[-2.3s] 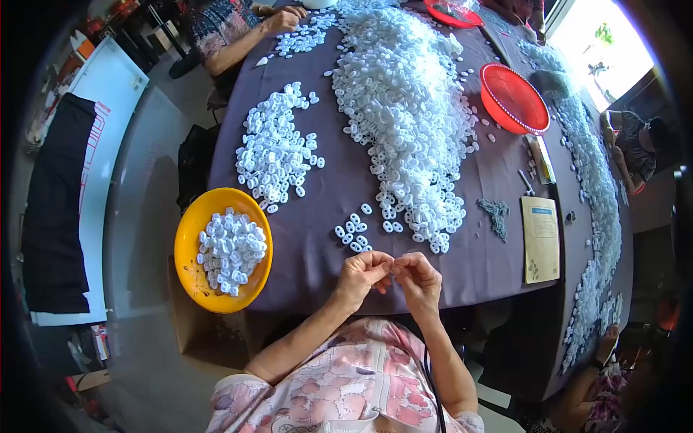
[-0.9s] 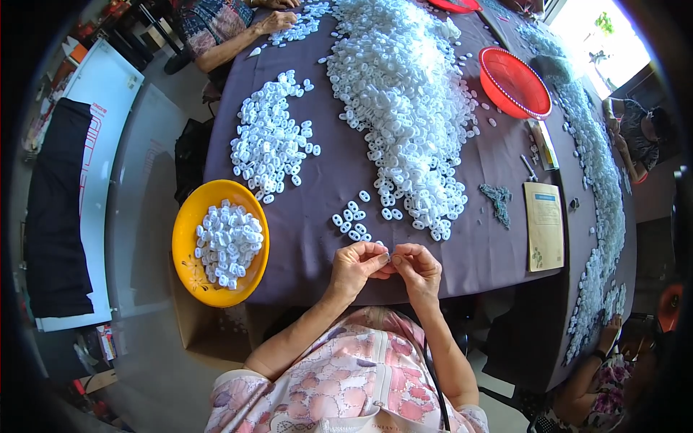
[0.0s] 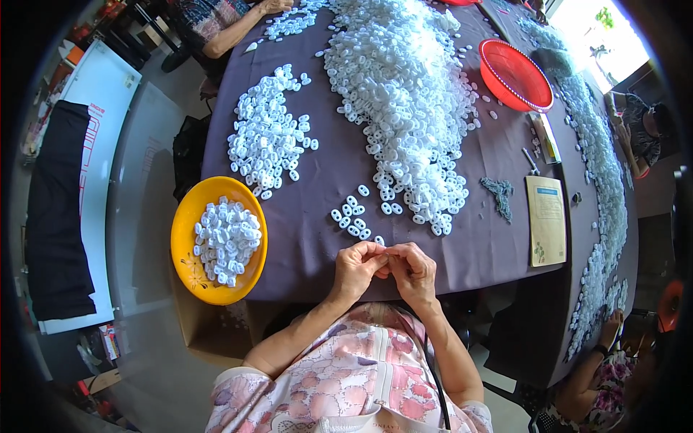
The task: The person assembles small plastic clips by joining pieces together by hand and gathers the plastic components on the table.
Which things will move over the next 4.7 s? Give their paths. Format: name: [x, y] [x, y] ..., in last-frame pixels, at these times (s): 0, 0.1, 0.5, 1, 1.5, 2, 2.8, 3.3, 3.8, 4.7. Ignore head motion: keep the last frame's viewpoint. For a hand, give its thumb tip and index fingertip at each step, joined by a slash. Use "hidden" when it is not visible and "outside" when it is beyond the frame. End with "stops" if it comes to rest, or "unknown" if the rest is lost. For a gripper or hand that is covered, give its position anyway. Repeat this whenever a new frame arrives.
small white plastic clip insert: [387, 253] [387, 253] [387, 257] [386, 257] [378, 253] [370, 248] [381, 243] [380, 243] [382, 243] hidden
left hand: [388, 252]/[388, 252] [386, 251]/[388, 250] [384, 253]/[386, 251] [385, 253]/[386, 251] [385, 252]/[386, 251] [366, 247]/[368, 239] [378, 241]/[379, 238] [379, 242]/[380, 237] [379, 241]/[380, 237] [387, 240]/[388, 237]
right hand: [393, 258]/[391, 251] [392, 257]/[391, 250] [393, 256]/[393, 250] [394, 255]/[396, 255] [392, 257]/[393, 255] [381, 246]/[385, 233] [395, 242]/[394, 237] [392, 242]/[393, 237] [390, 243]/[391, 237] [388, 255]/[393, 237]

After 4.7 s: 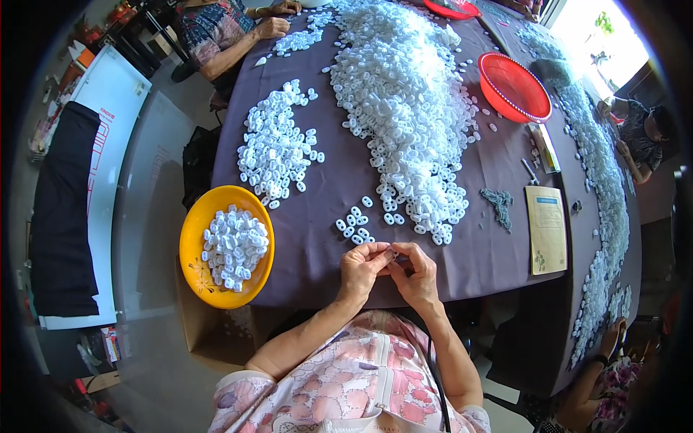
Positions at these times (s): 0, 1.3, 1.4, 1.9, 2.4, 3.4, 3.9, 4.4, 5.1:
white oval plastic clip shell: [393, 253] [395, 258] [395, 258] [393, 259] [392, 258] [349, 255] hidden hidden hidden
left hand: [390, 250]/[391, 246] [390, 252]/[391, 256] [390, 253]/[391, 256] [389, 255]/[389, 256] [385, 249]/[388, 252] [342, 249]/[345, 245] [258, 232]/[257, 227] [367, 226]/[366, 220] [388, 228]/[387, 223]
right hand: [391, 264]/[395, 247] [393, 264]/[395, 251] [393, 264]/[395, 251] [393, 264]/[395, 252] [389, 262]/[393, 252] [480, 224]/[481, 221] [485, 225]/[488, 229] [485, 230]/[487, 234] [483, 230]/[484, 233]

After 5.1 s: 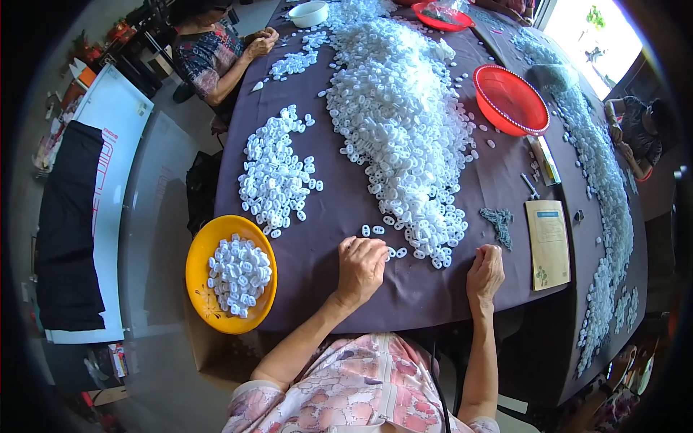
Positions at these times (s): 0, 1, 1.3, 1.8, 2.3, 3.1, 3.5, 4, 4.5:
left hand: [386, 254]/[385, 249] [379, 245]/[376, 240] [382, 249]/[379, 244] [385, 254]/[380, 245] [388, 281]/[389, 280] [388, 287]/[389, 288] [382, 283]/[383, 282] [385, 284]/[387, 285] [374, 283]/[374, 284]
right hand: [482, 249]/[483, 252] [480, 248]/[482, 251] [482, 249]/[484, 251] [447, 269]/[447, 263] [397, 283]/[396, 278] [394, 292]/[394, 286] [393, 289]/[394, 280] [393, 286]/[393, 286] [405, 268]/[402, 262]

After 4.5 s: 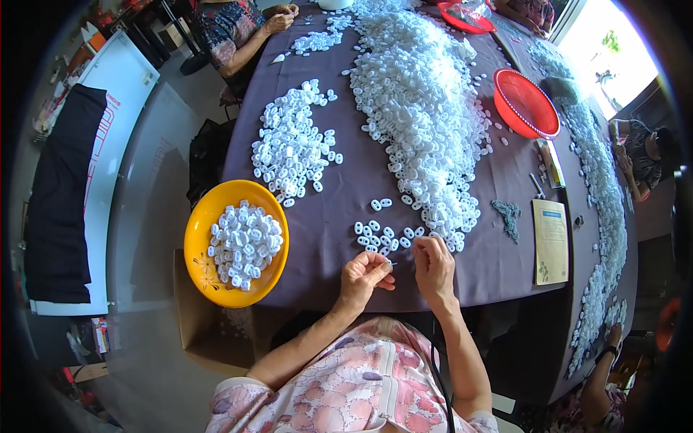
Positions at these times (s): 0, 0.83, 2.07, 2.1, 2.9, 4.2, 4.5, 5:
white oval plastic clip shell: [394, 246] hidden [411, 257] [411, 257] [409, 257] [405, 258] [407, 258] [407, 263]
left hand: [388, 262]/[387, 263] [383, 258]/[384, 253] [393, 255]/[393, 254] [394, 256]/[394, 255] [397, 260]/[396, 262] [398, 258]/[400, 259] [397, 260]/[400, 261] [404, 262]/[405, 266]
right hand: [419, 249]/[417, 243] [400, 258]/[400, 253] [410, 261]/[410, 251] [410, 260]/[411, 249] [413, 258]/[411, 251] [403, 268]/[406, 253] [401, 270]/[405, 252] [398, 271]/[403, 253]

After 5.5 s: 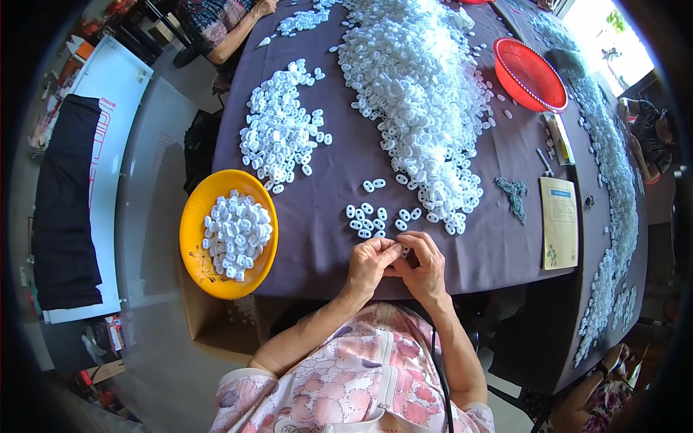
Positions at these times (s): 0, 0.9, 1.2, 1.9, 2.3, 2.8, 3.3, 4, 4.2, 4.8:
right hand: [395, 254]/[401, 241] [397, 256]/[399, 242] [398, 258]/[398, 244] [394, 257]/[397, 244] [393, 261]/[398, 244] [397, 256]/[398, 244] [397, 256]/[399, 245] [395, 254]/[397, 245] [398, 255]/[399, 242] [502, 211]/[501, 207]

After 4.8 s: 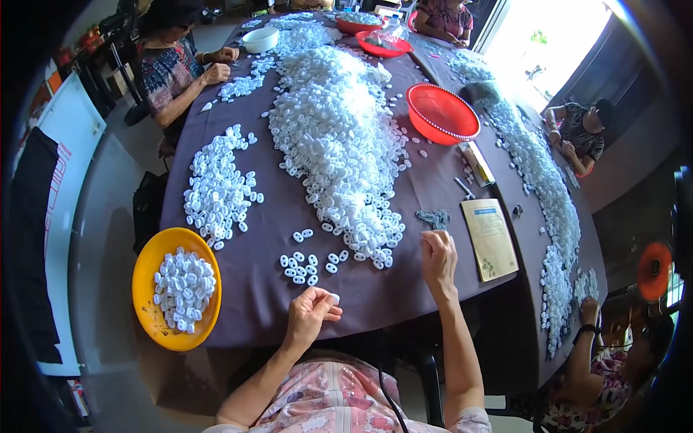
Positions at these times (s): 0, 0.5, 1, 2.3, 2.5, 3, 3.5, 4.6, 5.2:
white oval plastic clip shell: [334, 299] [298, 294] hidden hidden hidden hidden hidden hidden hidden
left hand: [332, 295]/[334, 299] [297, 296]/[298, 297] [196, 281]/[193, 277] [308, 241]/[307, 231] [309, 237]/[307, 230] [307, 237]/[301, 236] [314, 291]/[315, 289] [317, 295]/[320, 294] [318, 293]/[321, 296]
right hand: [426, 239]/[425, 235] [425, 237]/[427, 238] [415, 244]/[415, 244] [412, 246]/[412, 243] [412, 245]/[411, 241] [413, 248]/[413, 245] [330, 290]/[328, 287] stops

